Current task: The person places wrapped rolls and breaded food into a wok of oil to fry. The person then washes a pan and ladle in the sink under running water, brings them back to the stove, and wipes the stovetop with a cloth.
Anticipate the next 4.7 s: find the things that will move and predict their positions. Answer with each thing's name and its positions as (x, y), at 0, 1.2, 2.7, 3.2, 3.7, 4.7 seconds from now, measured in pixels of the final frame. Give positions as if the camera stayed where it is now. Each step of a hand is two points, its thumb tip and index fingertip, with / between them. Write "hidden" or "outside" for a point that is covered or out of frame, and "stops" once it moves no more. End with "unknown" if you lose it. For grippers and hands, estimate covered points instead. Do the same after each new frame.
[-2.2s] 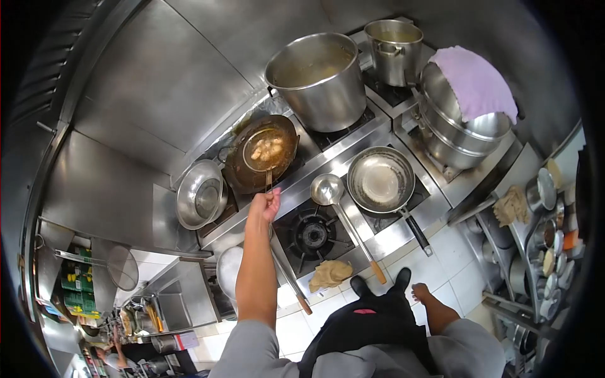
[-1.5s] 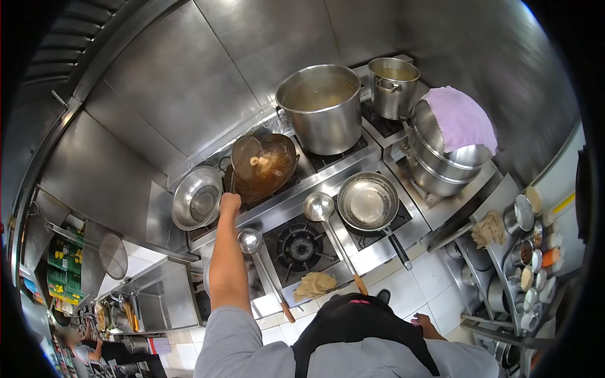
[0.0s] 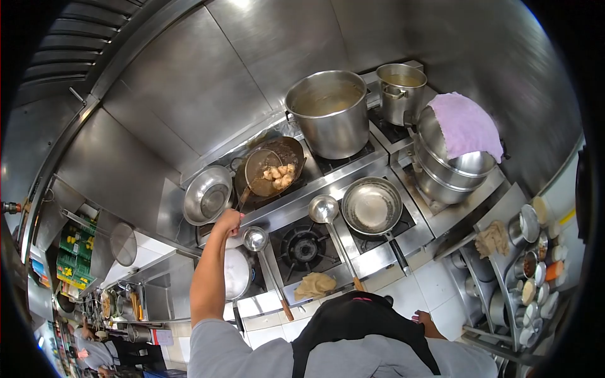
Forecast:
long-handled wire mesh strainer: (262, 174) (263, 161) (254, 166) (256, 170) (255, 176) (243, 175)
left hand: (241, 212)/(242, 216) (264, 186)/(267, 186) (261, 194)/(264, 191) (256, 215)/(259, 215) (264, 229)/(268, 226) (255, 223)/(258, 222)
right hand: (416, 308)/(413, 310) (418, 318)/(416, 318) (418, 317)/(416, 318) (420, 303)/(418, 304) (354, 272)/(358, 271) (311, 282)/(307, 273)

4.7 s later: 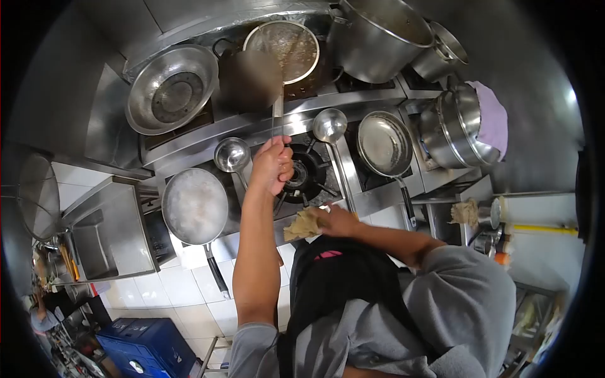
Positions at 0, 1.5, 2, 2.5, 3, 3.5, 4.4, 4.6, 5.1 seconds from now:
long-handled wire mesh strainer: (281, 59) (222, 47) (258, 57) (266, 58) (234, 66) (222, 52) (265, 60) (252, 64) (253, 27)
crumpled tan cloth: (306, 224) (318, 208) (326, 214) stops
left hand: (282, 140)/(288, 139) (226, 109)/(225, 105) (274, 102)/(280, 99) (273, 112)/(279, 113) (252, 137)/(255, 139) (236, 104)/(231, 105) (290, 111)/(294, 111) (279, 121)/(284, 121) (296, 96)/(300, 98)
right hand: (322, 223)/(316, 210) (325, 217)/(327, 208) (351, 231)/(349, 216) (390, 272)/(390, 270) (388, 266)/(386, 265) (400, 268)/(399, 269) (401, 262)/(399, 263) (403, 262)/(401, 262) (412, 243)/(409, 243)

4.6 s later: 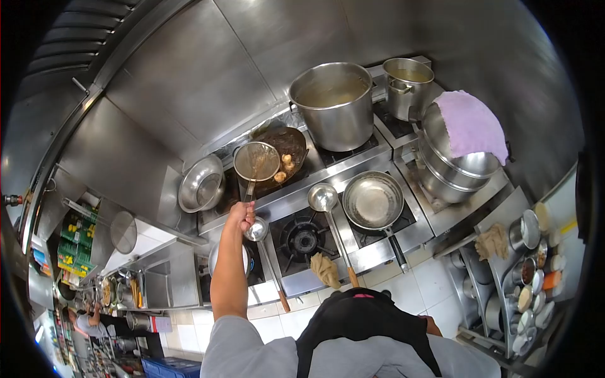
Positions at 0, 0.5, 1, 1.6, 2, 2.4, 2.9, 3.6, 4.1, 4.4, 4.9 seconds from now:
long-handled wire mesh strainer: (256, 163) (245, 139) (179, 246) (172, 289) (163, 286) (195, 195) (199, 187) stops
left hand: (251, 202)/(253, 201) (250, 186)/(251, 187) (186, 312)/(186, 310) (167, 296)/(168, 297) (178, 330)/(181, 330) (195, 250)/(198, 246) (253, 274)/(260, 272) outside outside outside outside
right hand: (417, 314)/(416, 315) (430, 293)/(430, 294) (396, 342)/(397, 343) (383, 350)/(384, 352) (372, 357)/(373, 361) (369, 323)/(370, 325) (382, 297)/(384, 300) (337, 311)/(341, 309) (345, 347)/(348, 343) (366, 334)/(370, 331) (351, 345)/(355, 342)

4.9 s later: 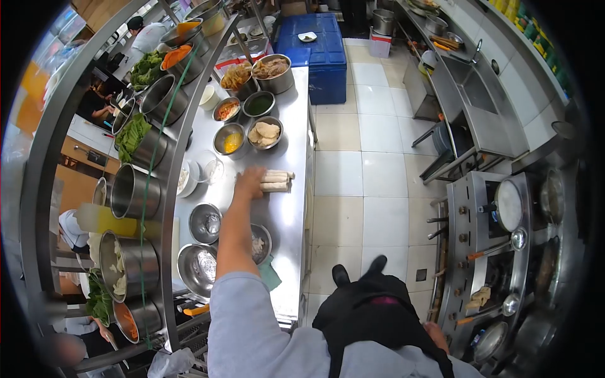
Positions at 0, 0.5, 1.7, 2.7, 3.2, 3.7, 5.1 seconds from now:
bunch of white wrapped rolls: (268, 180) (266, 180) (274, 177) (269, 190) (273, 185) (283, 182) (291, 185)
left hand: (258, 189)/(263, 166) (266, 189)/(256, 169) (276, 180)/(271, 182) (255, 185)/(239, 186) (271, 186)/(272, 187) (257, 180)/(258, 183) (295, 185)/(293, 181)
right hand: (425, 319)/(423, 321) (390, 222)/(391, 226) (275, 167)/(271, 179) (282, 182)/(287, 174) (265, 174)/(266, 181) (279, 166)/(280, 176) (291, 174)/(287, 177)

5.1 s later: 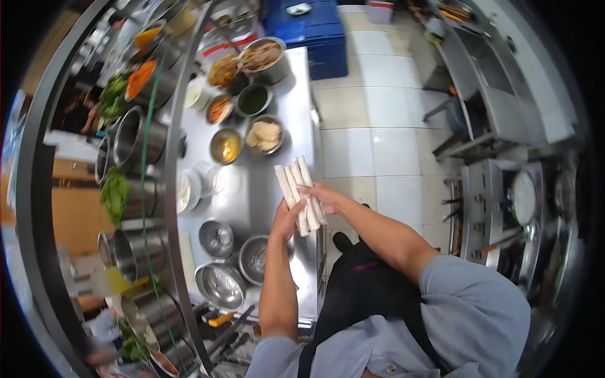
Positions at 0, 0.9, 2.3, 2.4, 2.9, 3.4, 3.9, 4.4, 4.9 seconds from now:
bunch of white wrapped rolls: (300, 196) (491, 273) (508, 332) (513, 322) (516, 312) (479, 341) (478, 344) (518, 333) (550, 278)
left hand: (304, 200)/(301, 192) (494, 290)/(503, 272) (520, 333)/(519, 330) (518, 330)/(518, 326) (542, 302)/(545, 295) (549, 287)/(553, 282) (548, 298)/(548, 298) (523, 334)/(520, 332) (551, 288)/(552, 283)
right hand: (299, 186)/(295, 186) (503, 285)/(500, 273) (517, 337)/(519, 329) (522, 328)/(524, 322) (531, 318)/(528, 315) (490, 343)/(488, 339) (490, 347)/(488, 342) (528, 338)/(530, 334) (520, 331)/(519, 322)

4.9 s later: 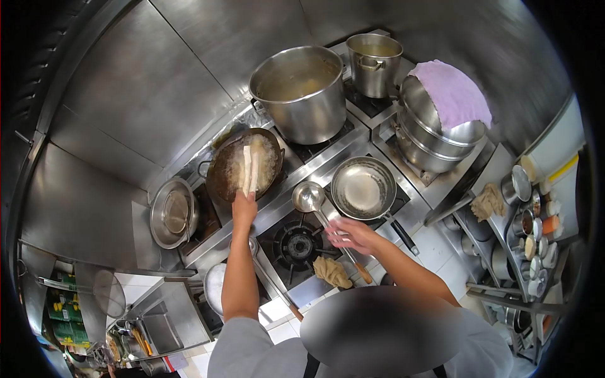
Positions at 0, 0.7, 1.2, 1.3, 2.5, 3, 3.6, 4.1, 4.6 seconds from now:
steel ladle with brown wooden handle: (268, 281) (268, 281) (270, 277) (272, 276) (271, 278) (223, 329) (234, 336) (226, 339) (213, 327)
left hand: (253, 190)/(247, 190) (326, 242)/(328, 237) (298, 300)/(290, 300) (301, 300)/(297, 299) (299, 295)/(292, 293) (242, 343)/(228, 339) (241, 343)/(241, 339) (233, 349)/(234, 352) (231, 348)/(220, 340)
right hand: (337, 219)/(329, 222) (429, 309)/(427, 312) (425, 278)/(425, 280) (422, 270)/(421, 270) (414, 283)/(413, 283) (415, 273)/(416, 273) (400, 310)/(401, 310) (373, 327)/(374, 326) (383, 315)/(386, 313)

